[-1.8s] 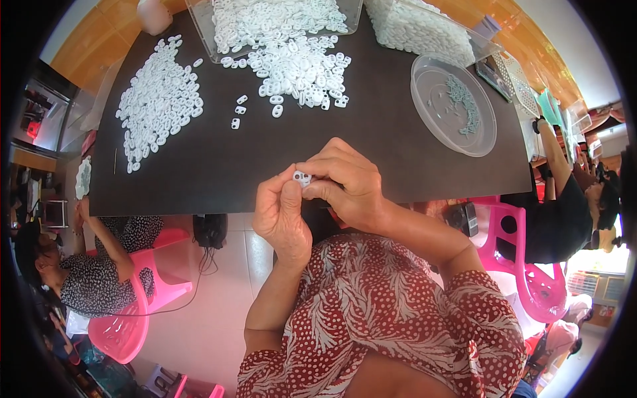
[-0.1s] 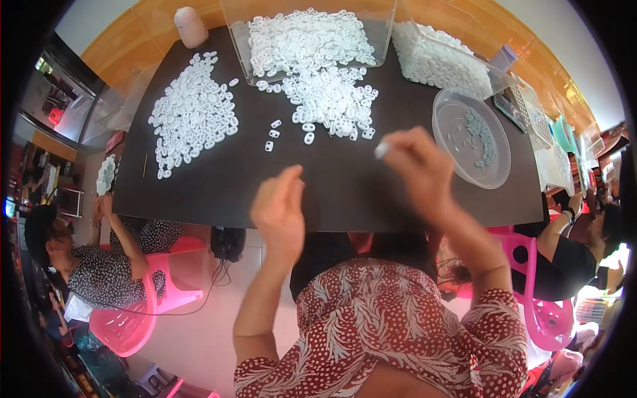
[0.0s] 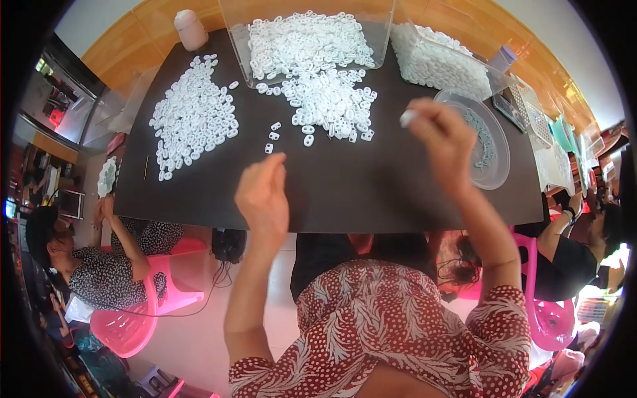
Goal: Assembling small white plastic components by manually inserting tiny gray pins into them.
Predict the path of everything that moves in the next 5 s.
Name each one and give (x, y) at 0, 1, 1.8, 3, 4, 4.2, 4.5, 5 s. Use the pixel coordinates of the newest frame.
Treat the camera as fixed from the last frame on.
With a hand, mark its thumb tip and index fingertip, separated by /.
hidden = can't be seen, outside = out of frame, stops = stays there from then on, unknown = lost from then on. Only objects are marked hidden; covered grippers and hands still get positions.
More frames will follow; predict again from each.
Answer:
small white plastic insert: (274, 136) hidden (336, 206) (350, 213) (337, 189) (334, 185) (330, 178) hidden
left hand: (282, 170)/(283, 159) (266, 150)/(265, 145) (332, 200)/(328, 195) (347, 209)/(344, 206) (338, 174)/(337, 176) (332, 172)/(332, 176) (327, 163)/(329, 171) (323, 151)/(319, 154)
right hand: (413, 122)/(413, 113) (455, 83)/(456, 75) (466, 132)/(464, 127) (459, 135)/(460, 137) (348, 176)/(345, 181) (344, 176)/(342, 176) (337, 168)/(340, 163) (334, 149)/(334, 145)

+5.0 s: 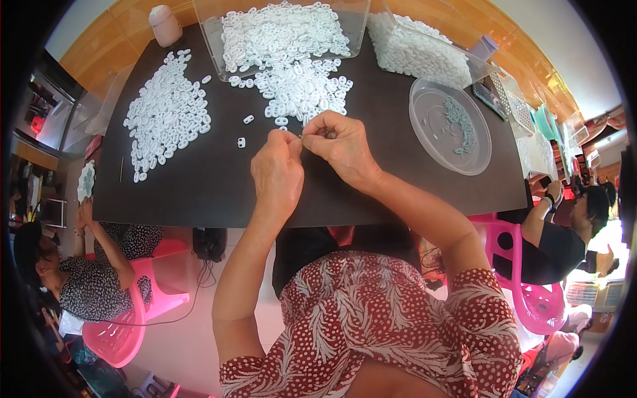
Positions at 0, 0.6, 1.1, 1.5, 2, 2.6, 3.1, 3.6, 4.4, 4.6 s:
small white plastic insert: hidden hidden (283, 150) (286, 174) (287, 182) (295, 183) (287, 186) (289, 191) stops
tiny gray pin: hidden hidden (311, 143) (313, 144) (308, 158) (302, 179) (294, 185) (295, 191) stops
left hand: (295, 143)/(292, 146) (291, 129)/(286, 128) (279, 147)/(279, 142) (279, 169)/(280, 165) (282, 179)/(284, 175) (296, 186)/(292, 173) (287, 187)/(287, 180) (289, 192)/(287, 185) (290, 196)/(288, 193) (287, 192)/(286, 188)
right hand: (307, 140)/(307, 137) (320, 123)/(316, 116) (322, 144)/(318, 139) (318, 140)/(315, 134) (321, 152)/(316, 148) (308, 180)/(306, 172) (308, 183)/(306, 178) (305, 189)/(306, 185) (300, 192)/(304, 190) (299, 189)/(302, 188)

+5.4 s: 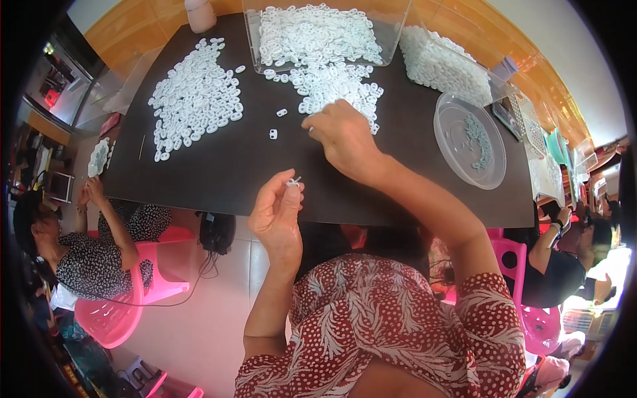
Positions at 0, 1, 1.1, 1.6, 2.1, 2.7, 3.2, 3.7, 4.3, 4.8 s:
small white plastic insert: (292, 184) (290, 185) (288, 184) (306, 185) (306, 189) (308, 190) (308, 189) (310, 190) (316, 190) (322, 192)
white oval plastic shell: (312, 130) (303, 139) (306, 145) (314, 178) (323, 177) (320, 178) (316, 183) (315, 186) (319, 186) (321, 187)
tiny gray pin: (298, 179) (296, 181) (295, 180) (310, 181) (313, 185) (314, 186) hidden hidden hidden hidden
left hand: (296, 186)/(290, 173) (294, 188)/(288, 175) (293, 187)/(286, 173) (305, 186)/(305, 175) (307, 189)/(305, 180) (309, 191)/(306, 183) (310, 191)/(307, 183) stops
right hand: (321, 129)/(311, 126) (313, 140)/(308, 133) (311, 150)/(307, 140) (319, 173)/(313, 173) (327, 172)/(321, 172) (326, 176)/(321, 173) (324, 180)/(320, 176) (323, 184)/(319, 180) (326, 196)/(321, 182) (327, 200)/(324, 178)

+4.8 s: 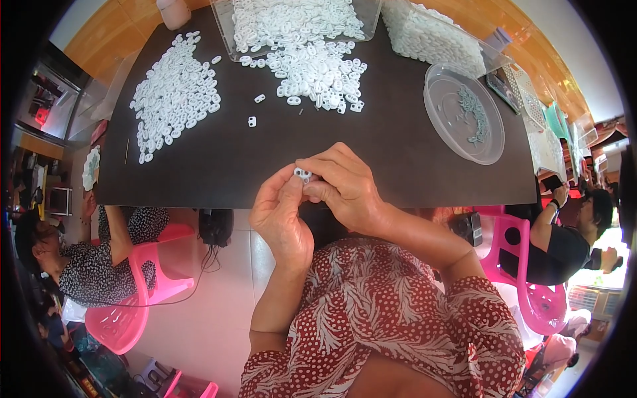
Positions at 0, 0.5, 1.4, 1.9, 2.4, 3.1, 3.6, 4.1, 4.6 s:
small white plastic insert: (305, 178) (305, 185) (303, 195) hidden hidden hidden hidden hidden hidden
white oval plastic shell: (303, 173) (303, 178) (301, 189) (303, 199) (323, 170) hidden hidden hidden hidden
small white plastic insert: (252, 121) (252, 121) (252, 121) (252, 121) (252, 121) (252, 121) (252, 121) (252, 121) (268, 136)
tiny gray pin: (301, 111) (301, 111) (301, 111) (301, 111) (301, 111) hidden hidden (317, 145) (330, 146)
left hand: (291, 177)/(292, 167) (289, 180)/(290, 167) (287, 198)/(290, 182) (291, 212)/(293, 193) (303, 185)/(303, 165) (297, 118)/(295, 113) (300, 117)/(294, 118) (293, 131)/(283, 130) (253, 122)/(249, 119)
right hand: (312, 186)/(305, 164) (310, 191)/(310, 168) (300, 204)/(306, 180) (299, 211)/(305, 187) (331, 171)/(334, 163) (458, 5)/outside (343, 102)/(339, 95) (324, 148)/(328, 144) (338, 149)/(341, 148)

